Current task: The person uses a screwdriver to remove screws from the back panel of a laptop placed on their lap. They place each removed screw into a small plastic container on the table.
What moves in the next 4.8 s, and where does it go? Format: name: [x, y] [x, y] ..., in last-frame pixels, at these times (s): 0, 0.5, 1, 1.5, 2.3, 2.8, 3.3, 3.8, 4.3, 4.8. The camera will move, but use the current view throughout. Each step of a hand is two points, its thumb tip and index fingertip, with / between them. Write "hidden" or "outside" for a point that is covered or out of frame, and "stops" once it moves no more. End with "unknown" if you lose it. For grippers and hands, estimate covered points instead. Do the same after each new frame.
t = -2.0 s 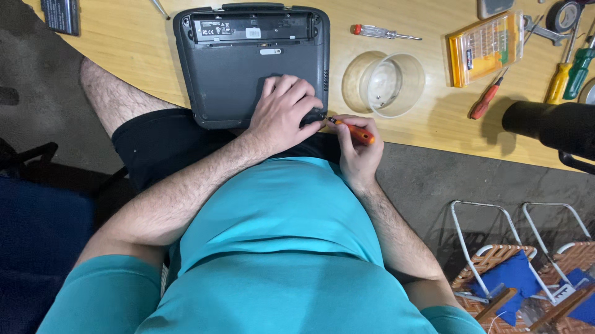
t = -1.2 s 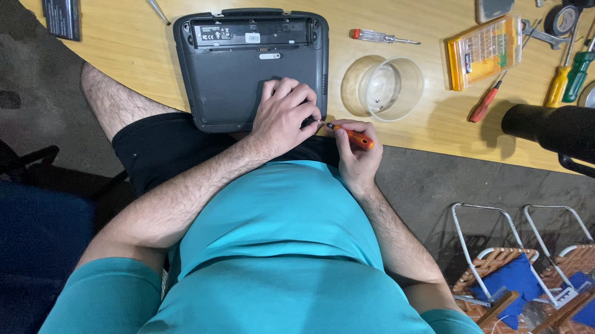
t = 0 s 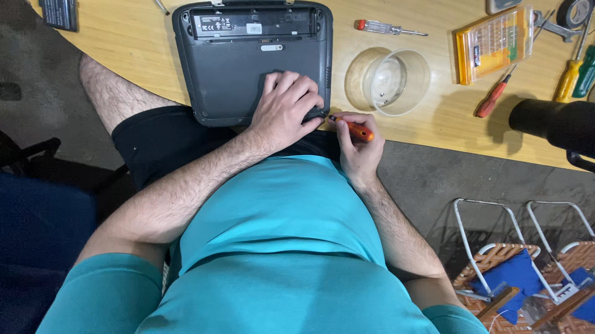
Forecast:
orange-handled screwdriver: [353, 128] [347, 128] [331, 118] [337, 119] [337, 116] [328, 117] [333, 116] [335, 119] [335, 119] [332, 115]
right hand: [340, 120]/[343, 119] [331, 121]/[338, 121] [337, 118]/[358, 127] [335, 123]/[356, 119] [339, 122]/[353, 114] [331, 117]/[349, 121] [339, 115]/[353, 119] [333, 120]/[352, 120] [340, 123]/[349, 114] [336, 113]/[354, 122]

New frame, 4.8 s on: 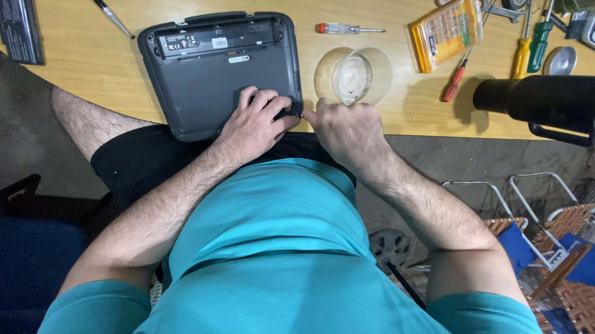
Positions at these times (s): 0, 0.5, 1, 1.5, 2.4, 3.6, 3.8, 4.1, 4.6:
orange-handled screwdriver: [305, 115] [310, 117] [306, 116] [307, 118] hidden [404, 108] [395, 102] [392, 98] [398, 96]
left hand: [289, 123]/[289, 121] [289, 125]/[291, 120] [288, 123]/[288, 121] [290, 124]/[291, 120] [288, 123]/[287, 122] [299, 117]/[297, 117] [298, 117]/[295, 117] [298, 114]/[295, 115] [298, 112]/[292, 116]
right hand: [309, 113]/[327, 119] [312, 120]/[323, 113] [308, 115]/[317, 116] [311, 119]/[317, 116] [304, 113]/[309, 113] [399, 104]/[404, 102] [387, 99]/[393, 96] [384, 92]/[388, 92] [394, 88]/[396, 87]

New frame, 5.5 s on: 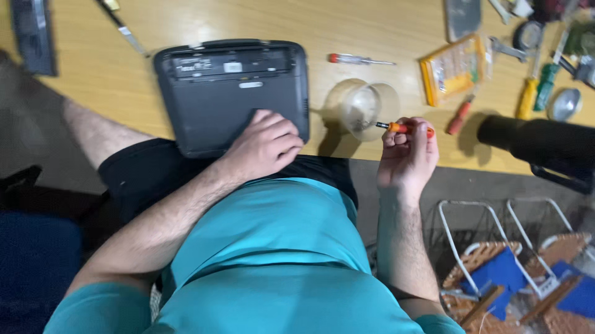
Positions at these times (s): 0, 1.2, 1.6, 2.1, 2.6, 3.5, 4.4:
orange-handled screwdriver: [405, 129] [322, 43] [320, 48] [243, 79] [239, 85] [239, 84] [313, 93]
left hand: [300, 145]/[295, 146] [221, 100]/[206, 78] [220, 104]/[205, 81] [225, 120]/[205, 95] [225, 118]/[205, 92] [225, 115]/[204, 91] [271, 95]/[267, 80]
right hand: [423, 126]/[414, 124] [314, 29]/[331, 31] [308, 35]/[327, 36] [225, 77]/[241, 71] [225, 86]/[232, 79] [223, 84]/[233, 76] [298, 83]/[314, 86]

